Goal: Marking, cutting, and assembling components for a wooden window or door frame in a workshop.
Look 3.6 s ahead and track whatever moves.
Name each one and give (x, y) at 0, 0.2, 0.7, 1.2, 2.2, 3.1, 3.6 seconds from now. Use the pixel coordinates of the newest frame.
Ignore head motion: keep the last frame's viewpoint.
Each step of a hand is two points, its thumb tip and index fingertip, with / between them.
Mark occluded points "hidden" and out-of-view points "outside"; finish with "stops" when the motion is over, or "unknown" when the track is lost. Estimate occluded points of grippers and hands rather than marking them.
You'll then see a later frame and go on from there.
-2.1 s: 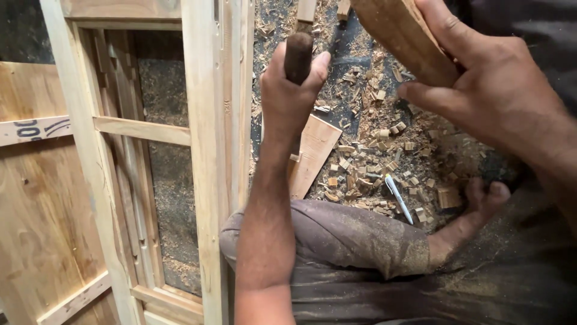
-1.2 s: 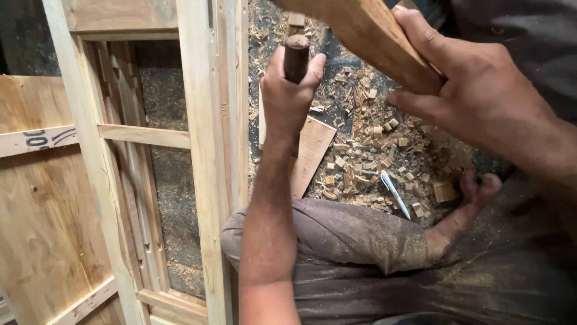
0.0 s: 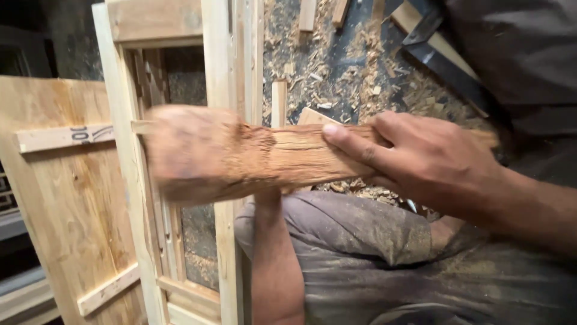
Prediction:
wooden mallet: (302, 155) (357, 126) (444, 157) stops
dark-handled chisel: (251, 154) (251, 162) (331, 164) (361, 143) (395, 112) stops
long wooden strip: (305, 166) (305, 166) (305, 166) (271, 282) (194, 284) (187, 245) (190, 240)
left hand: (260, 147)/(256, 150) (254, 143)/(251, 148) (288, 153)/(305, 142) (291, 164)/(277, 157) (203, 281)/(191, 274) (199, 252)/(181, 248) (200, 250)/(183, 244)
right hand: (363, 170)/(328, 135) (400, 172)/(381, 120) (351, 193)/(347, 170) (362, 179)/(363, 154) (298, 246)/(290, 199) (353, 216)/(350, 185) (352, 212)/(349, 183)

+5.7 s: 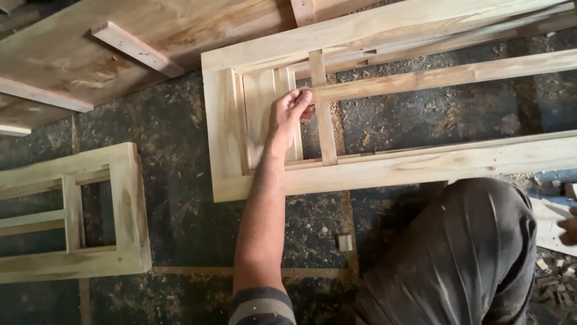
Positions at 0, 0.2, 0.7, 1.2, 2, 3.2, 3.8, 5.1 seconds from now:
white pen: hidden outside (552, 63) (550, 69) (474, 84) (368, 138) (379, 146) (377, 130)
long wooden strip: (442, 78) (464, 59) (462, 58) (464, 65) (482, 46) (435, 103) (440, 104) (447, 78)
left hand: (309, 94)/(309, 88) (314, 86)/(316, 85) (321, 95)/(321, 86) (324, 94)/(324, 86) (324, 91)/(325, 85) (342, 110)/(339, 101) (343, 112)/(339, 103) (325, 105)/(322, 97)
right hand: (557, 221)/(560, 215) (576, 171)/(563, 168) (520, 77)/(557, 38) (516, 81)/(554, 44) (454, 85)/(469, 52) (357, 133)/(358, 124) (367, 135)/(368, 127) (378, 151)/(372, 123)

